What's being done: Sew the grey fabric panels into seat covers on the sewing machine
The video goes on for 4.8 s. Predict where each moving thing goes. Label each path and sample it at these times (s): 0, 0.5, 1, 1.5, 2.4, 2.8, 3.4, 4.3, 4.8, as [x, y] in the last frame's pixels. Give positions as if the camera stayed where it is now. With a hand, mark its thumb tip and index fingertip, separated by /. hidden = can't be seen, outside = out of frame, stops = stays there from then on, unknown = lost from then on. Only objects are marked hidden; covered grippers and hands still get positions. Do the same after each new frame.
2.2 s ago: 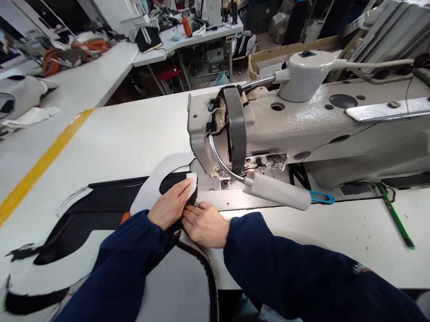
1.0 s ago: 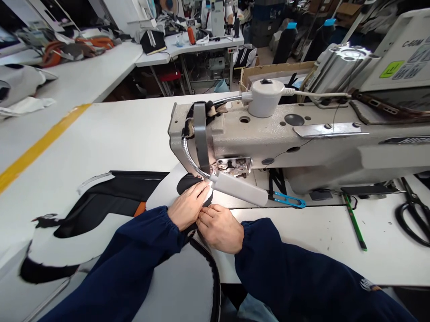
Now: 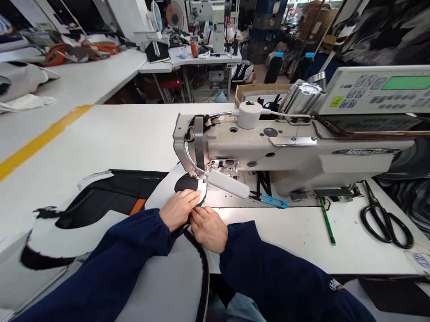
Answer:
grey and black seat cover: [121, 241] [118, 242] [123, 236] [125, 243] [121, 244] [119, 245] [121, 233] [115, 197] [92, 235]
left hand: [189, 207]/[200, 199] [195, 198]/[200, 200] [193, 196]/[198, 197] [187, 198]/[194, 202] [195, 200]/[199, 202] [201, 202]/[201, 206] [201, 189]/[205, 193] [166, 200]/[155, 195] [203, 303]/[192, 285]
right hand: [190, 221]/[189, 218] [194, 216]/[195, 216] [202, 205]/[200, 205] [199, 223]/[200, 224] [222, 224]/[206, 221] [219, 222]/[211, 224] [210, 202]/[209, 205] [205, 258]/[199, 228] [190, 250]/[190, 236]

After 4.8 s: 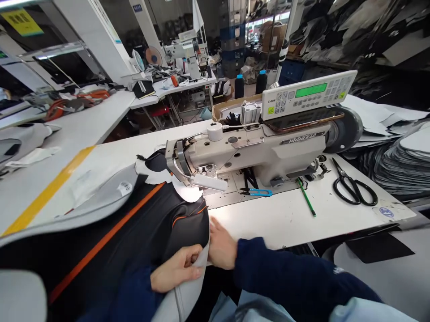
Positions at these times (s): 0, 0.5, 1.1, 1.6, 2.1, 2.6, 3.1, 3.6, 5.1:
grey and black seat cover: [118, 241] [126, 235] [133, 228] [131, 224] [121, 224] [120, 227] [122, 222] [127, 218] [128, 219]
left hand: [207, 273]/[200, 269] [188, 207]/[197, 202] [194, 200]/[200, 205] [169, 231]/[162, 235] [168, 210]/[173, 206] [201, 227]/[194, 212] [181, 207]/[190, 203] [196, 195]/[199, 200] [199, 194]/[201, 199]
right hand: [196, 247]/[195, 236] [200, 220]/[197, 218] [207, 218]/[201, 214] [205, 206]/[198, 201] [197, 203]/[198, 204] [194, 206]/[200, 206] [190, 208]/[194, 208] [195, 218]/[195, 215] [200, 214]/[196, 209]

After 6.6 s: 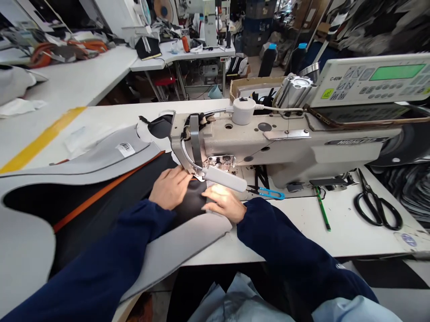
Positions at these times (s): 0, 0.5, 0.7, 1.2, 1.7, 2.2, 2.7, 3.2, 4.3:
grey and black seat cover: [107, 206] [112, 206] [109, 206] [113, 200] [113, 204] [111, 203] [109, 204] [115, 198] [118, 200]
left hand: [188, 182]/[193, 176] [184, 171]/[189, 175] [189, 197]/[188, 201] [186, 194]/[196, 190] [192, 196]/[197, 194] [201, 190]/[201, 192] [200, 191]/[201, 190] [191, 190]/[195, 186] [198, 194]/[198, 194]
right hand: [203, 204]/[199, 194] [173, 279]/[167, 261] [174, 256]/[168, 243] [180, 251]/[175, 237] [180, 244]/[183, 241] [188, 233]/[192, 243] [194, 227]/[193, 232] [189, 233]/[189, 226] [189, 231]/[190, 225]

